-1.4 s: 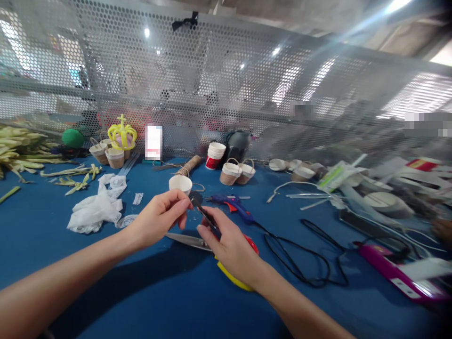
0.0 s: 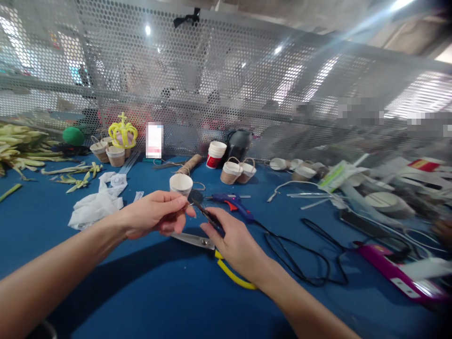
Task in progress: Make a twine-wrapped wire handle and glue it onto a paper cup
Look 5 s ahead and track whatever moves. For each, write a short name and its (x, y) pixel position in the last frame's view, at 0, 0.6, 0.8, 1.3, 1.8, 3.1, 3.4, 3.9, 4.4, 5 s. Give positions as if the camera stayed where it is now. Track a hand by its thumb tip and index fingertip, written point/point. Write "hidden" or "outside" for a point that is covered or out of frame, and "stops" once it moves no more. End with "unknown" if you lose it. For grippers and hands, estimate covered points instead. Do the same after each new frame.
short thin wire: (191, 202) (193, 212) (194, 208) (191, 201) (191, 214) (192, 202) stops
left hand: (190, 199)/(191, 218) (193, 211)/(192, 226) (195, 207)/(192, 222) (191, 208)/(188, 217) (191, 215)/(191, 230) (189, 207)/(187, 220) (191, 202)/(190, 216) (193, 202)/(191, 212) (192, 200)/(189, 212) (193, 202)/(196, 211)
right hand: (202, 222)/(200, 212) (207, 225)/(203, 210) (205, 224)/(202, 211) (200, 228)/(197, 221) (207, 230)/(200, 215) (200, 226)/(200, 216) (200, 225)/(194, 217) (200, 224)/(195, 211) (202, 224)/(199, 208) (202, 222)/(201, 211)

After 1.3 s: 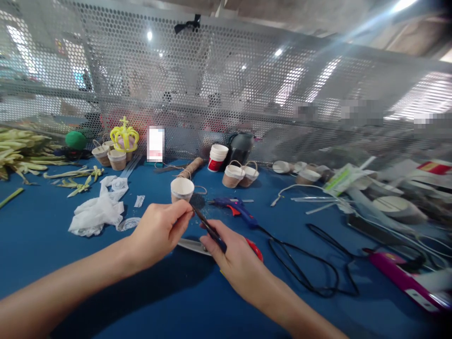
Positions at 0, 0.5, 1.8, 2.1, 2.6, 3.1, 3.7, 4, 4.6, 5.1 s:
short thin wire: (192, 207) (192, 221) (193, 208) stops
left hand: (192, 214)/(189, 224) (192, 223)/(192, 238) (190, 213)/(188, 227) (192, 208)/(191, 222) (194, 208)/(192, 218) (193, 206)/(190, 218) (194, 209)/(197, 217) (198, 208)/(197, 218) (194, 212)/(195, 220) (188, 211)/(191, 222)
right hand: (201, 234)/(198, 227) (209, 236)/(201, 221) (201, 233)/(201, 222) (202, 232)/(196, 223) (201, 231)/(196, 217) (203, 231)/(201, 214) (204, 228)/(202, 217) (202, 228)/(200, 218) (201, 228)/(200, 218) (197, 229)/(196, 221)

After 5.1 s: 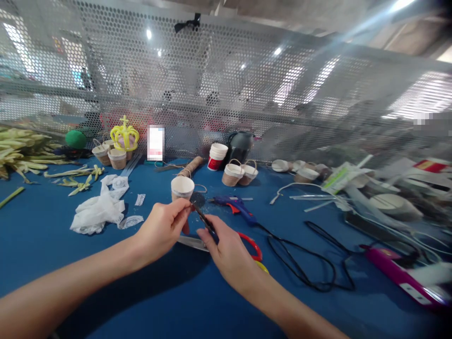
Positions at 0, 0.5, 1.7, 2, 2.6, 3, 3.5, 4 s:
blue-handled pliers: (206, 222) (219, 192) (207, 176) (210, 181) stops
short thin wire: (192, 204) (177, 191) (181, 197) (182, 198) (201, 212) (203, 216) (200, 215) (203, 205)
left hand: (189, 209)/(192, 220) (176, 191)/(181, 197) (181, 202)/(182, 206) (183, 199)/(183, 205) (198, 215)/(200, 225) (203, 219)/(200, 229) (198, 212)/(197, 228) (198, 209)/(192, 223)
right hand: (198, 227)/(197, 219) (211, 194)/(210, 193) (204, 183)/(208, 174) (205, 170)/(205, 172) (210, 199)/(211, 207) (212, 199)/(210, 210) (218, 192)/(216, 202) (213, 191)/(208, 199)

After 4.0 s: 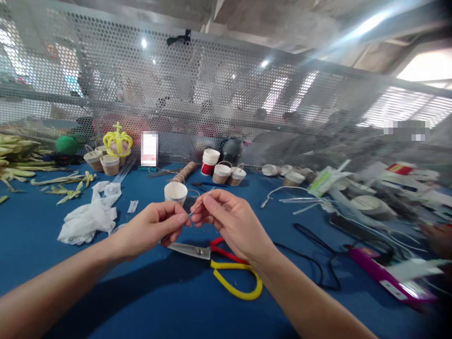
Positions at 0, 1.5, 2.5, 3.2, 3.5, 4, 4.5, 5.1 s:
twine-wrapped paper cup: (175, 193) (175, 193) (175, 193) (175, 193) (178, 197) (172, 195) (168, 182) (153, 187)
short thin wire: (194, 211) (196, 213) (191, 219) (194, 217) (236, 181) (243, 156) (245, 156) (238, 157)
left hand: (189, 214)/(184, 229) (192, 226)/(186, 235) (191, 223)/(186, 234) (192, 226)/(183, 238) (175, 205)/(173, 204) (168, 198)/(171, 191) (161, 186)/(158, 182) (153, 192)/(149, 186)
right hand: (203, 197)/(199, 204) (212, 191)/(211, 196) (197, 205)/(198, 210) (199, 203)/(201, 209) (239, 169)/(233, 170) (237, 171)/(229, 173) (243, 167)/(232, 173) (238, 169)/(230, 177)

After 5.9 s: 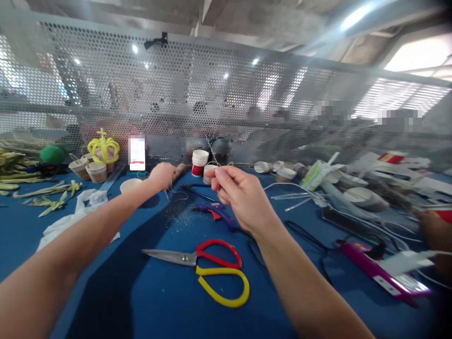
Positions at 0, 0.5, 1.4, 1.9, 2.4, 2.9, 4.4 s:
short thin wire: (213, 154) (211, 158) (209, 167) (195, 173) (179, 195) (165, 213) (170, 233)
strand of jute twine: (174, 192) (178, 193) (174, 194) (160, 196) (139, 205) (153, 205) (152, 215)
left hand: (174, 173)/(173, 174) (177, 182)/(177, 183) (165, 181)/(164, 176) (158, 191)/(160, 197) (156, 229)/(152, 234) (171, 221)/(169, 230) (163, 238)/(166, 245)
right hand: (214, 169)/(208, 178) (211, 172)/(203, 179) (208, 172)/(199, 179) (195, 185)/(187, 187) (154, 221)/(161, 238) (162, 231)/(160, 239) (221, 212)/(226, 217)

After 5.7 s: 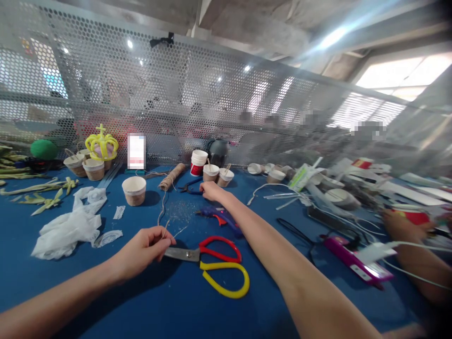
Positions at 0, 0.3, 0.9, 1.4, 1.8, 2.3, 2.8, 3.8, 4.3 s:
short thin wire: (179, 232) (180, 227) (170, 209) (167, 206) (170, 211) stops
strand of jute twine: (162, 211) (163, 208) (162, 203) (160, 200) stops
blue hot glue gun: (222, 218) (222, 218) (215, 188) (225, 223) (225, 218) (223, 216) (222, 219) (226, 223) (225, 225)
left hand: (174, 238)/(174, 246) (173, 234)/(174, 242) (164, 220)/(166, 226) (163, 218)/(163, 223) (166, 223)/(166, 228) stops
right hand: (197, 193)/(197, 189) (214, 199)/(218, 205) (218, 205)/(218, 201) (207, 232)/(204, 235) (206, 228)/(205, 235) (205, 226)/(205, 232) (205, 228)/(205, 235) (205, 235)/(210, 251) (205, 232)/(205, 239)

